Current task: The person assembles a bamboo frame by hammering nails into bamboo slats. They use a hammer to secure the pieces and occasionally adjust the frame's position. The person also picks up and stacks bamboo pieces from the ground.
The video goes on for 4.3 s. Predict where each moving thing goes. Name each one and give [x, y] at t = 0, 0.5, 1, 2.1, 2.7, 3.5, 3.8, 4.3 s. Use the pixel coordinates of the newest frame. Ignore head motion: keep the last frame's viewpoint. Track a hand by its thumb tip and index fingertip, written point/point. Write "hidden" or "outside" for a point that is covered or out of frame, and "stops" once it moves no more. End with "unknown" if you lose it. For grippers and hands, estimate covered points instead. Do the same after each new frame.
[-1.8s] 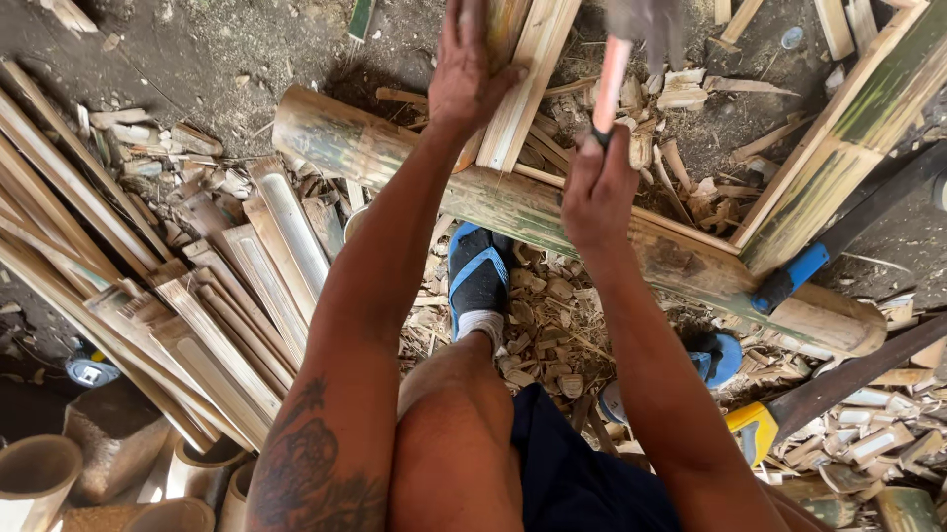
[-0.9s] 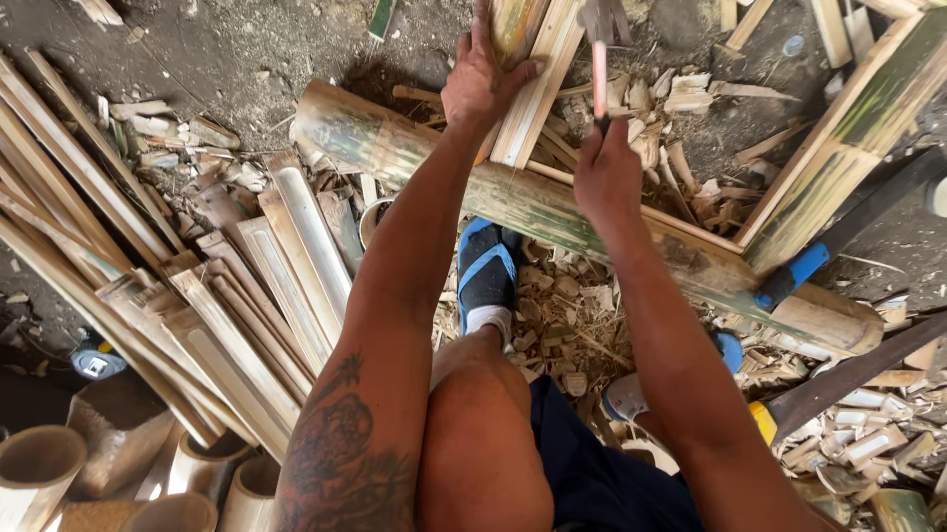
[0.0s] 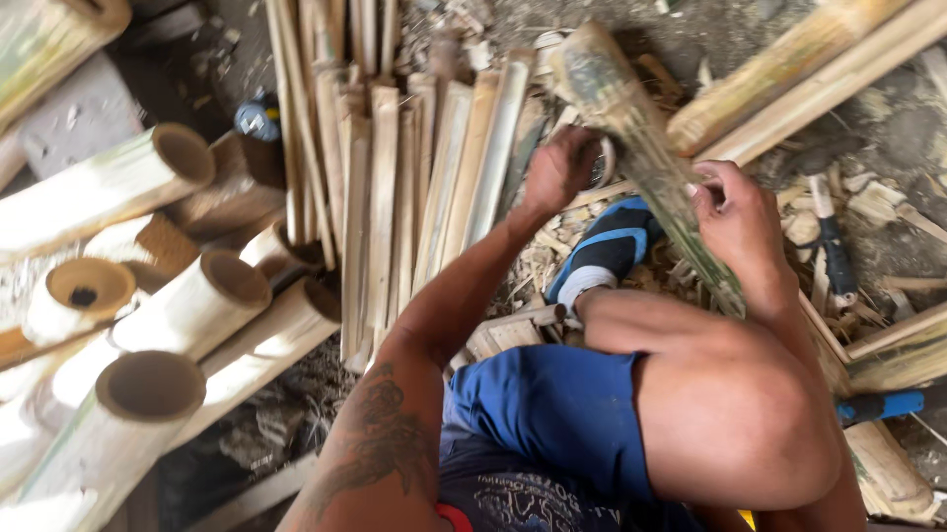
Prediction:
flat bamboo slat: hidden hidden hidden [461, 179] [730, 132] [774, 169] [774, 168] [786, 157]
left hand: [593, 148]/[596, 135] [426, 190]/[427, 180] [414, 200]/[369, 169] [443, 234]/[436, 213] [710, 179]/[772, 175] [784, 153]/[808, 173] [741, 193]/[773, 192] [733, 196]/[772, 195]
right hand: [693, 191]/[701, 169] [616, 206]/[612, 181] [576, 184]/[570, 157] [589, 161]/[582, 130] [743, 257]/[743, 246] [708, 226]/[711, 237] [698, 225]/[707, 237] [697, 223]/[705, 234]

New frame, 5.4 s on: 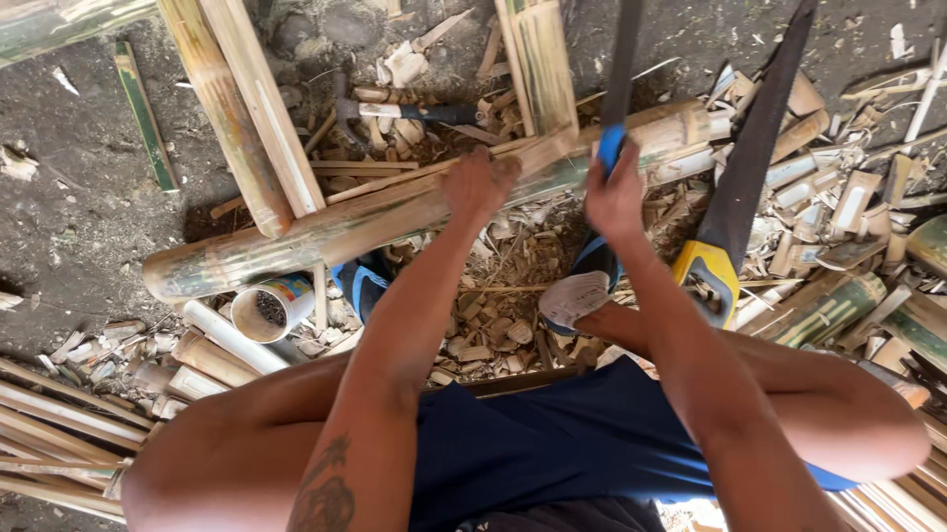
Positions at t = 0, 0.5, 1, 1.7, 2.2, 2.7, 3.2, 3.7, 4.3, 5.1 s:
flat bamboo slat: [481, 177] [471, 208] [493, 209] [601, 164] [613, 148] [623, 132] [576, 198] [403, 134] [331, 138] [329, 130]
machete with blue handle: [621, 81] [546, 166] [537, 156] [623, 111] [640, 96] [654, 98] [634, 112] stops
left hand: [512, 165]/[490, 173] [537, 177]/[499, 178] [472, 250]/[461, 209] [568, 231]/[561, 224] [571, 232]/[566, 206] [579, 227]/[578, 206] [553, 240]/[536, 211] [359, 121]/[390, 78] [270, 295]/[274, 297] [264, 314]/[267, 310]
right hand: [598, 163]/[620, 142] [569, 228]/[580, 200] [561, 227]/[577, 215] [630, 178]/[650, 163] [648, 165]/[668, 154] [662, 165]/[682, 149] [642, 186]/[654, 181] [440, 167]/[447, 158] [337, 168]/[343, 159] [336, 167]/[346, 157]

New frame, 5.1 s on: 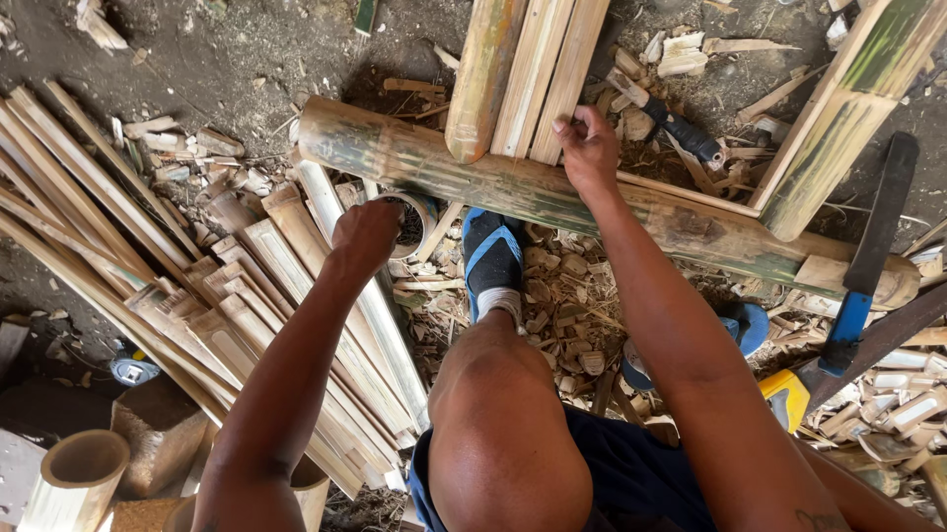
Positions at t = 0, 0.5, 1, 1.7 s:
claw hammer with black grip: [654, 108] [654, 108] [647, 107] [618, 198]
left hand: [394, 225]/[395, 220] [400, 226]/[403, 220] [429, 194]/[423, 192] [539, 169]/[556, 131]
right hand: [554, 120]/[564, 114] [562, 117]/[575, 113] [627, 126]/[639, 114] [626, 235]/[627, 236]

